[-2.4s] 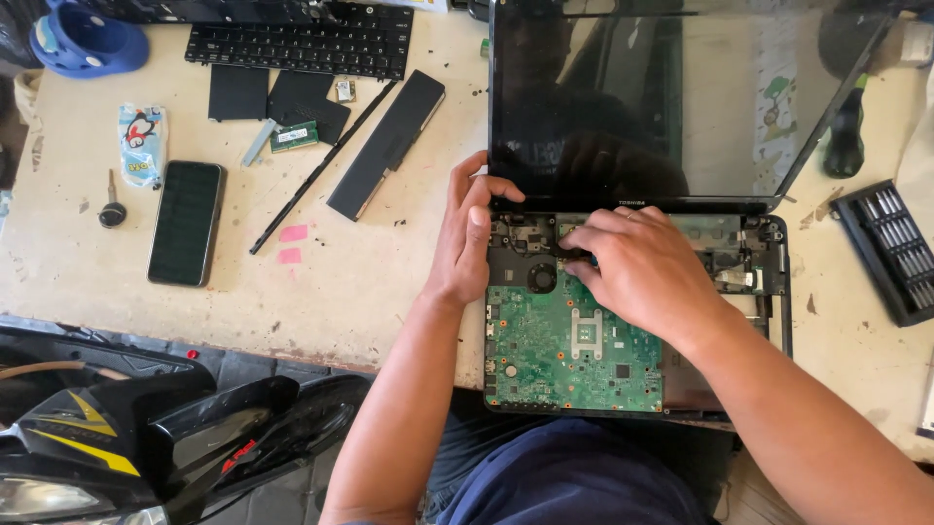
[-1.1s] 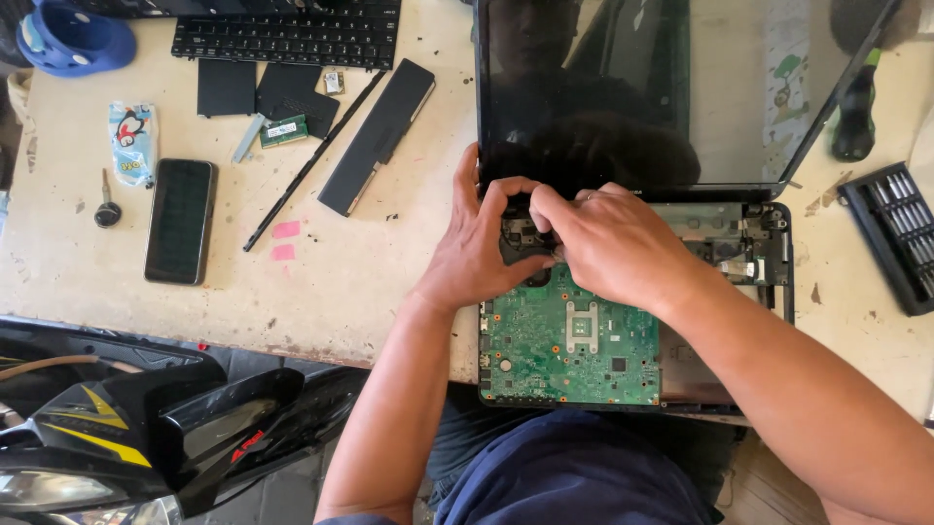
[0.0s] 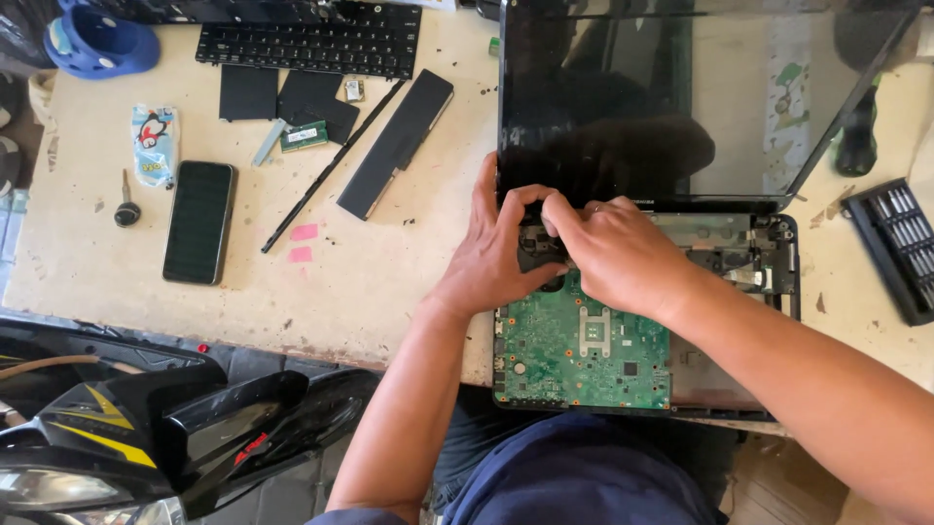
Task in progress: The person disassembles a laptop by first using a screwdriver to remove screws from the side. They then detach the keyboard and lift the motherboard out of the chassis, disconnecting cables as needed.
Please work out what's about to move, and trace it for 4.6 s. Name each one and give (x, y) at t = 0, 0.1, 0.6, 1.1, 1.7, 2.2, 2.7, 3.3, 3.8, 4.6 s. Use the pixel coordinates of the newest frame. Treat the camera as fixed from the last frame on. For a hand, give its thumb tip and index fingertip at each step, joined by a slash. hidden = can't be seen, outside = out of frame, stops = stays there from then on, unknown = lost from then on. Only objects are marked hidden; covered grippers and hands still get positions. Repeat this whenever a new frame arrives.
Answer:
green laptop motherboard with fan: (582, 334) (582, 334) (582, 334) (582, 334) (582, 334) (586, 331) (590, 334) (592, 336) (596, 333) (607, 339)
left hand: (566, 272)/(548, 193) (565, 272)/(548, 192) (568, 272)/(545, 191) (560, 262)/(550, 201) (567, 249)/(561, 242) (564, 245)/(558, 241) (508, 202)/(534, 199) (530, 208)/(549, 203) stops
right hand: (589, 250)/(557, 228) (589, 251)/(556, 227) (588, 241)/(561, 223) (597, 227)/(585, 216) (693, 358)/(688, 331) (693, 346)/(656, 336) (685, 348)/(690, 326) (686, 358)/(671, 333) (695, 349)/(639, 346) (689, 357)/(642, 358)

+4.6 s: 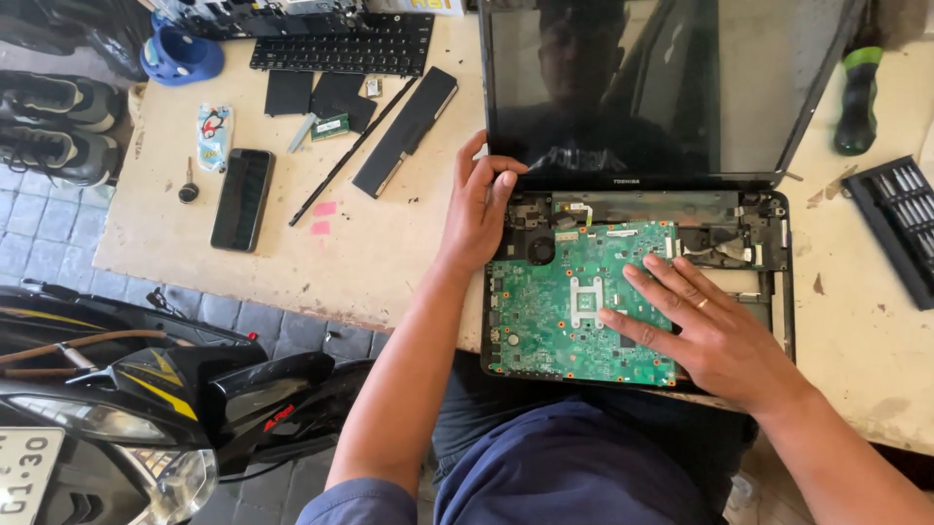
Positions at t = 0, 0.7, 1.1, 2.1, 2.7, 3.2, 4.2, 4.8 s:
green laptop motherboard with fan: (581, 302) (596, 308) (616, 287) (663, 159) (619, 194) (585, 218) (563, 175) (568, 177)
black Toshiba laptop: (630, 191) (632, 191) (632, 198) (636, 217) (672, 204) stops
left hand: (506, 173)/(523, 172) (486, 166)/(511, 163) (487, 165)/(506, 154) (489, 166)/(505, 154) (489, 157)/(491, 138) (513, 285)/(527, 259) (534, 245)/(540, 229) (539, 243)/(541, 234)
right hand: (662, 322)/(607, 315) (686, 334)/(633, 310) (716, 339)/(660, 283) (732, 204)/(726, 207) (711, 217)/(697, 201) (704, 231)/(681, 214) (699, 236)/(697, 230) (690, 233)/(689, 219)

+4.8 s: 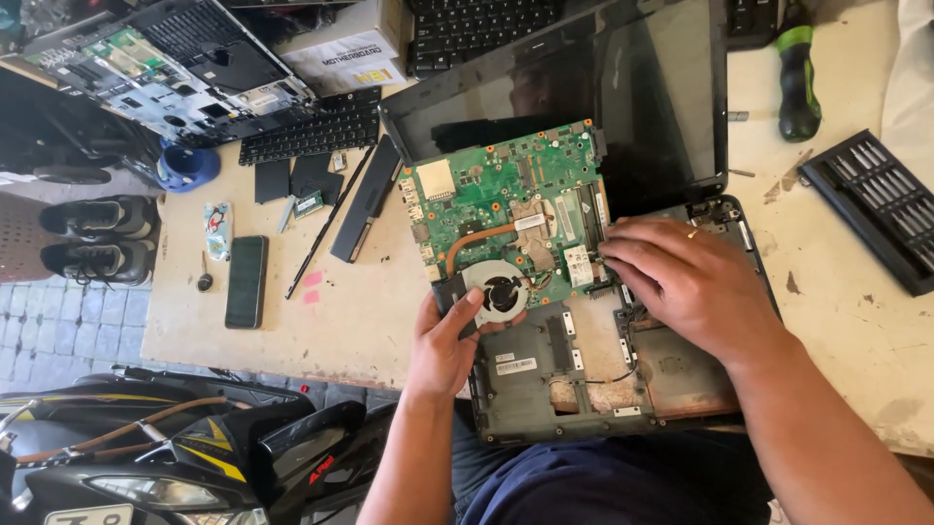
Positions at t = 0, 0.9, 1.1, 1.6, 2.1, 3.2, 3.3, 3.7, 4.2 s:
green laptop motherboard with fan: (508, 219) (507, 224) (505, 226) (501, 224) (501, 227) (539, 223) (598, 223) (805, 97) (745, 73)
black Toshiba laptop: (590, 233) (590, 233) (590, 233) (590, 233) (590, 233) (590, 233) (590, 233) (590, 233) (567, 234)
left hand: (478, 292)/(486, 280) (491, 287)/(485, 291) (496, 289)/(488, 292) (490, 295)/(482, 301) (492, 303)/(488, 301) (473, 326)/(483, 289) (509, 318)/(512, 308) (373, 195)/(354, 174) (394, 183)/(399, 174)
right hand: (613, 262)/(605, 250) (618, 262)/(613, 268) (619, 263)/(612, 271) (608, 261)/(602, 268) (607, 261)/(600, 269) (659, 288)/(645, 228) (667, 269)/(679, 241) (812, 178)/(832, 105) (783, 134)/(808, 70)

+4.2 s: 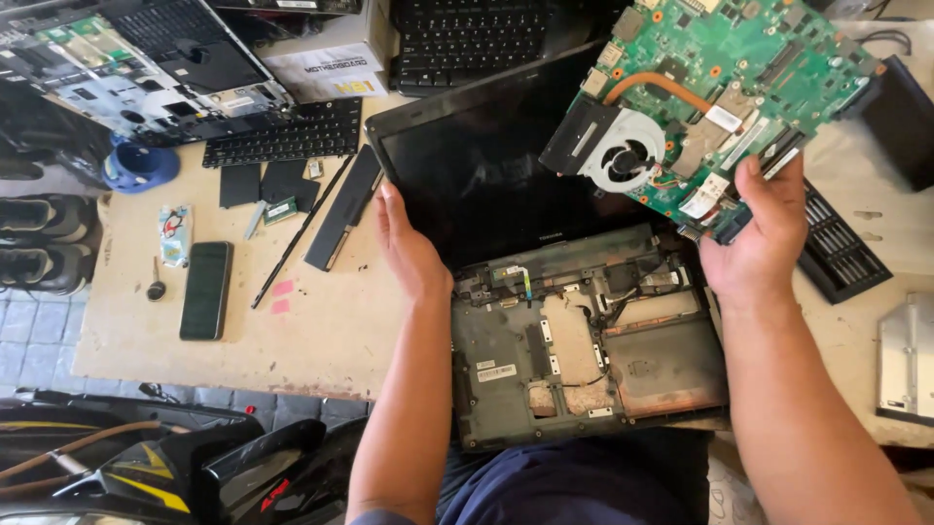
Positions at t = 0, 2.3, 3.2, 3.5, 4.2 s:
green laptop motherboard with fan: (712, 111) hidden (803, 306) (708, 306) (721, 349)
black Toshiba laptop: (558, 245) (534, 212) (547, 270) (536, 255) (561, 264)
left hand: (389, 191)/(389, 183) (370, 183)/(416, 168) (381, 291)/(392, 276) (363, 236)/(388, 234) (365, 276)/(396, 248)

